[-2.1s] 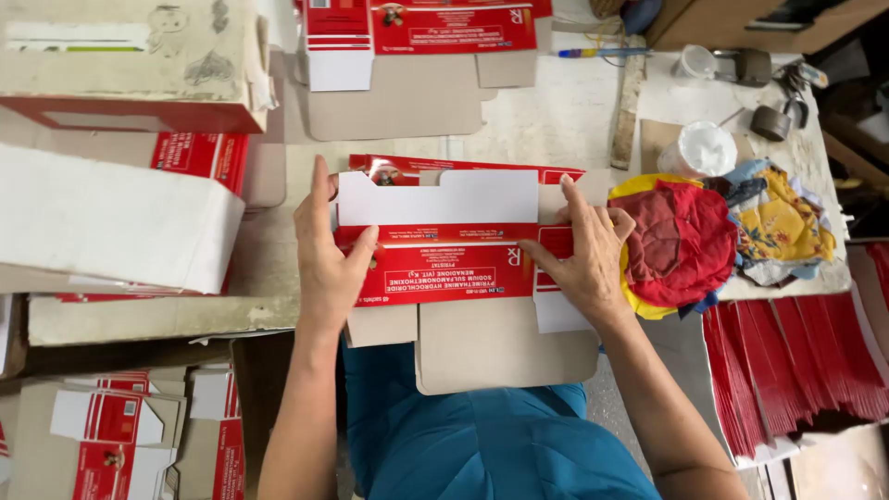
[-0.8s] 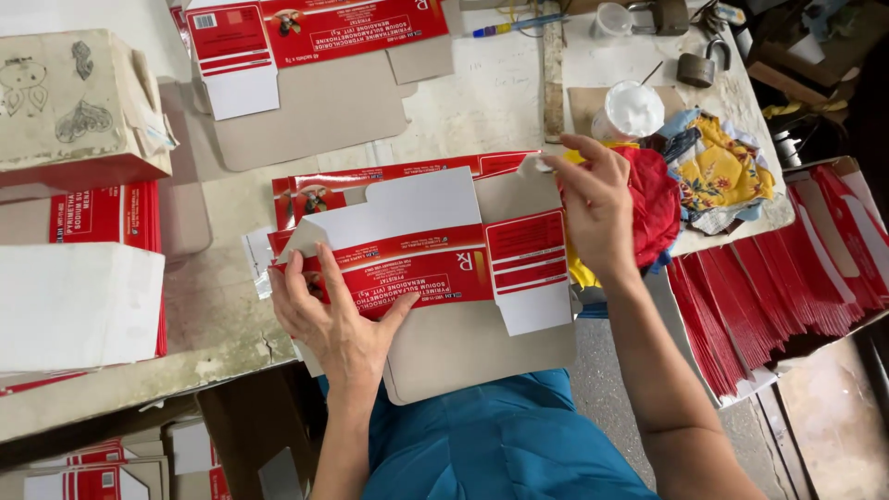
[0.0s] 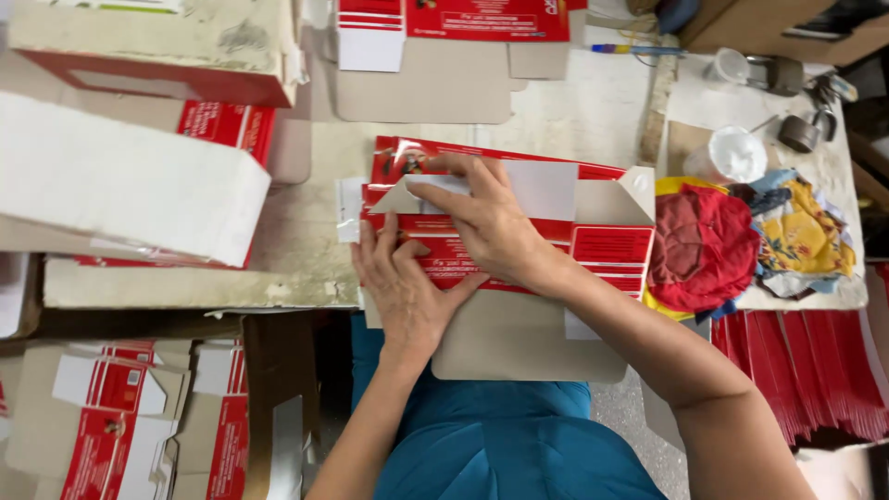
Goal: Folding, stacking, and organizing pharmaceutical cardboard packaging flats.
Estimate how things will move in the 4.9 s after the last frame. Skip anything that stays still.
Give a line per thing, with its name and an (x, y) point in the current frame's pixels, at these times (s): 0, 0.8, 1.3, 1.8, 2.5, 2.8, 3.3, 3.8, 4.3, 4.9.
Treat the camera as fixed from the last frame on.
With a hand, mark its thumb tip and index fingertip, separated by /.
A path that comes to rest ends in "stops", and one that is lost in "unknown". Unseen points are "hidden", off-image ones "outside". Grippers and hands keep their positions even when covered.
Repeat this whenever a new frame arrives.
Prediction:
red and white carton flat: (503, 257) (502, 274) (503, 299) (529, 298) (537, 286) (526, 296) (499, 306) (487, 265) (480, 264) (480, 264)
red and white carton flat: (451, 28) (451, 28) (451, 28) (451, 28) (451, 28) (451, 28) (451, 28) (451, 28) (451, 28) (457, 8)
left hand: (483, 270)/(417, 240) (496, 190)/(547, 119) (533, 295)/(505, 283) (557, 279)/(531, 271) (570, 267)/(543, 258) (563, 278)/(532, 273) (520, 274)/(500, 273) (518, 253)/(503, 188) stops
right hand: (452, 211)/(411, 188) (641, 225)/(755, 196) (564, 295)/(565, 172) (507, 224)/(466, 148) (554, 226)/(527, 118) (528, 236)/(491, 143) (635, 217)/(646, 160) (551, 174)/(559, 106) (385, 46)/(333, 4) (384, 37)/outside

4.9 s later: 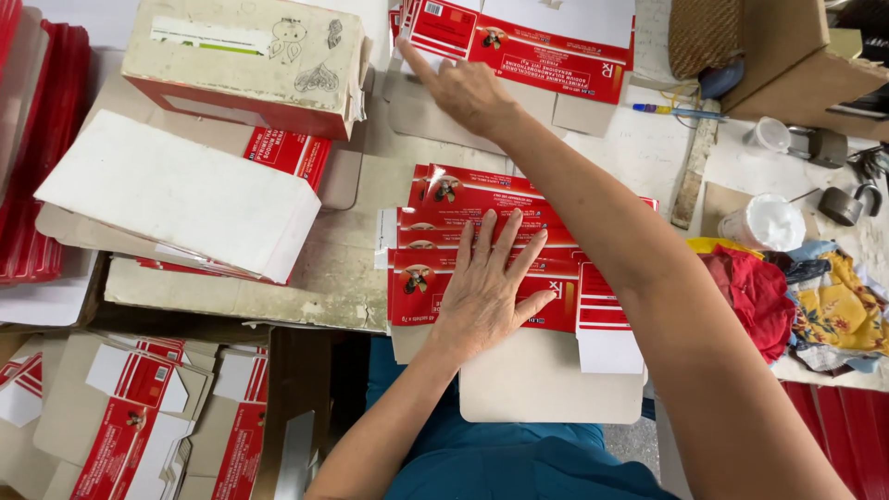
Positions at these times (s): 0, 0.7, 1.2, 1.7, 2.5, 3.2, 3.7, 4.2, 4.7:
red and white carton flat: (514, 62) (535, 267) (663, 278) (617, 335) (528, 309) (539, 306) (544, 303) (539, 311) (579, 333)
left hand: (554, 301)/(543, 234) (497, 287)/(510, 259) (459, 247)/(451, 205) (459, 263)/(484, 236) (457, 275)/(430, 207) (502, 317)/(449, 247) (499, 308)/(448, 251) (507, 310)/(450, 273) (570, 268)/(612, 203)
right hand: (442, 83)/(407, 34) (603, 263)/(634, 202) (823, 287)/outside (814, 337)/(783, 245) (602, 296)/(694, 248) (710, 275)/(684, 251) (676, 259)/(673, 246) (541, 281)/(502, 265) (734, 304)/(819, 265)

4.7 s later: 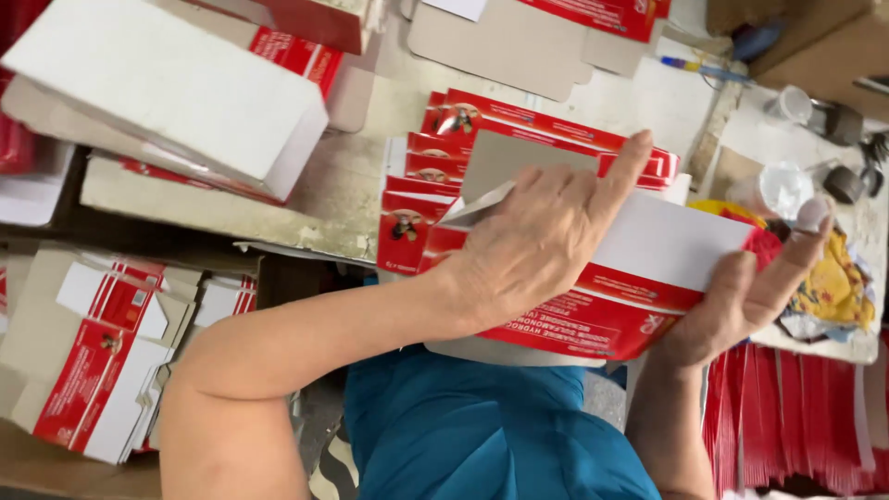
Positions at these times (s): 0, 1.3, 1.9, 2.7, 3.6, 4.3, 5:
red and white carton flat: (583, 271) (508, 275) (503, 261) hidden hidden hidden hidden
red and white carton flat: (528, 28) (528, 28) (528, 28) (532, 221) (607, 270) (510, 246) (531, 253)
left hand: (580, 204)/(635, 132) (486, 225)/(464, 222) (544, 260)/(529, 173) (521, 243)/(507, 170) (418, 178)/(460, 163) (425, 201)/(386, 126) (499, 257)/(450, 177)
right hand: (744, 249)/(833, 215) (618, 233)/(662, 185) (499, 84)/outside (668, 229)/(713, 195) (709, 254)/(771, 189) (581, 244)/(664, 190) (718, 216)/(746, 180)

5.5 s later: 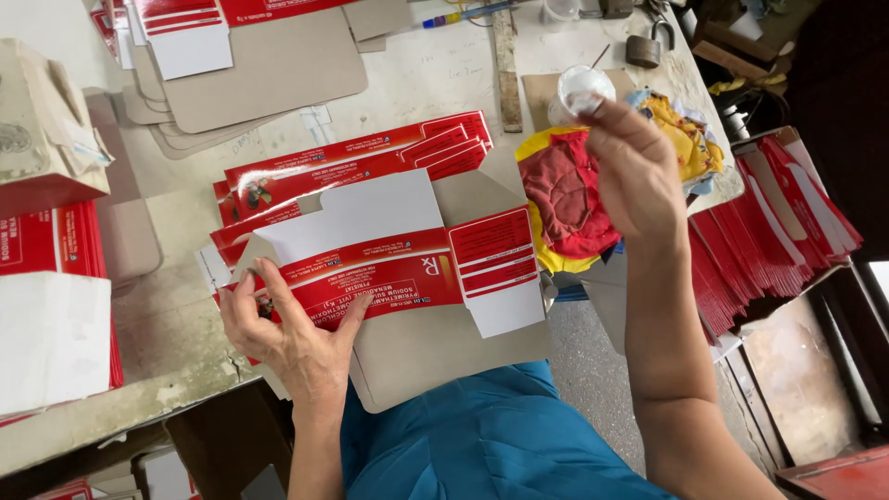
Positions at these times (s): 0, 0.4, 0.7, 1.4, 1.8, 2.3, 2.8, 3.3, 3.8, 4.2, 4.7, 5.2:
red and white carton flat: (396, 278) (393, 282) (395, 282) (399, 282) (402, 279) (402, 297) (414, 318) (420, 301) (438, 307) (363, 307) hidden hidden
stack of folded red cartons: (354, 167) (354, 167) (354, 167) (354, 167) (354, 167) (354, 167) (354, 167) (354, 167) (354, 167) (354, 167) (348, 286) (353, 318)
left hand: (373, 298)/(263, 266) (373, 300)/(264, 270) (376, 299)/(270, 265) (368, 293)/(286, 292) (364, 292)/(284, 292) (350, 246)/(358, 160) (425, 339)/(400, 339) (429, 298)/(399, 299) (440, 297)/(417, 297) (356, 313)/(289, 228) (355, 313)/(257, 195) (339, 367)/(299, 296)
right hand: (598, 142)/(595, 106) (537, 185)/(509, 176) (549, 184)/(529, 190) (381, 247)/(331, 223) (358, 250)/(286, 274) (485, 269)/(516, 177) (412, 268)/(344, 144) (382, 249)/(289, 171) (446, 237)/(401, 122) (429, 204)/(399, 164) (330, 266)/(291, 137) (397, 321)/(304, 219)

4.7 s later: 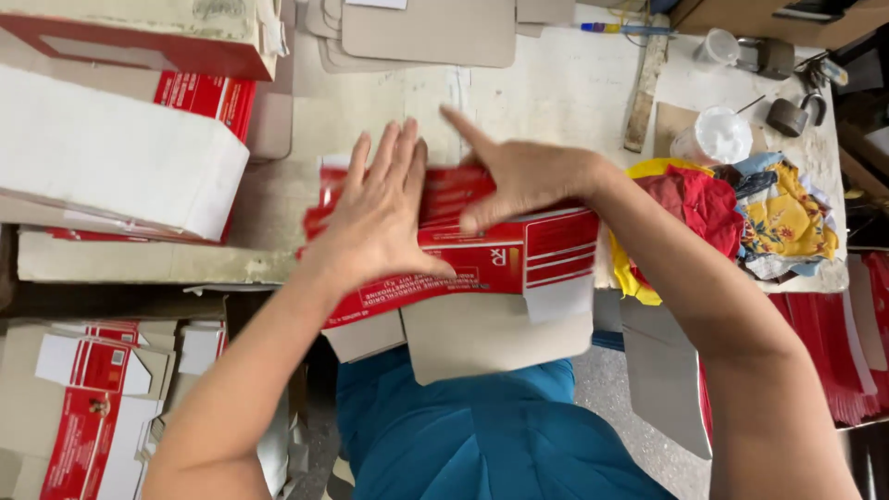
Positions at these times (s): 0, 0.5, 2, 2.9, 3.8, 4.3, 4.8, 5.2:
stack of folded red cartons: (458, 250) (456, 281) (487, 232) (452, 177) (579, 197) (488, 213) (442, 163) (488, 169)
left hand: (447, 278)/(413, 141) (428, 318)/(407, 243) (436, 255)/(405, 222) (358, 239)/(107, 124) (445, 282)/(421, 277) (402, 276)/(340, 246) (351, 280)/(189, 117) (389, 276)/(255, 89)
right hand: (458, 225)/(455, 103) (499, 297)/(444, 177) (567, 150)/(564, 71) (612, 197)/(671, 11) (359, 307)/(299, 233) (512, 263)/(498, 106) (574, 219)/(628, 29) (620, 197)/(704, 26)

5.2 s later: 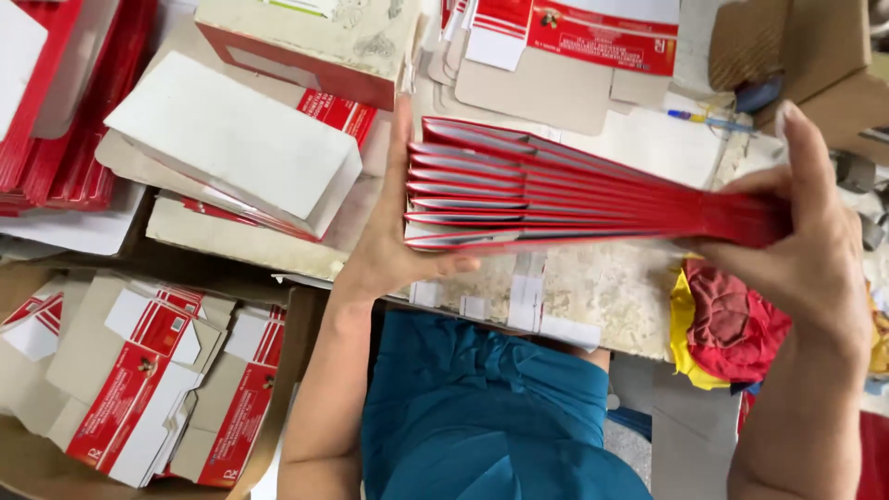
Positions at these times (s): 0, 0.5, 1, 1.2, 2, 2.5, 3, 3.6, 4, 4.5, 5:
stack of folded red cartons: (583, 201) (583, 157) (577, 145) (608, 162) (590, 229) (595, 219) (595, 205) (600, 195) (611, 186) (678, 179) (629, 194)
red and yellow cloth bundle: (729, 322) (729, 322) (694, 317) (589, 356) (517, 84) (505, 121) (436, 104) (435, 158) (414, 194) (442, 217) (429, 228)
left hand: (477, 276)/(402, 110) (642, 413)/(664, 401) (685, 348)/(689, 344) (563, 359)/(570, 339) (509, 124)/(503, 88) (503, 115)/(531, 92) (443, 110)/(476, 79) (453, 187)/(470, 154) (450, 250)/(480, 208) (443, 217)/(438, 171) (476, 224)/(462, 132)
right hand: (683, 254)/(783, 120) (697, 205)/(803, 81) (679, 211)/(762, 82) (719, 242)/(831, 94) (684, 296)/(762, 165) (690, 281)/(773, 157) (689, 273)/(793, 140) (696, 264)/(796, 125) (694, 261)/(801, 122) (739, 275)/(885, 172) (718, 289)/(884, 180)

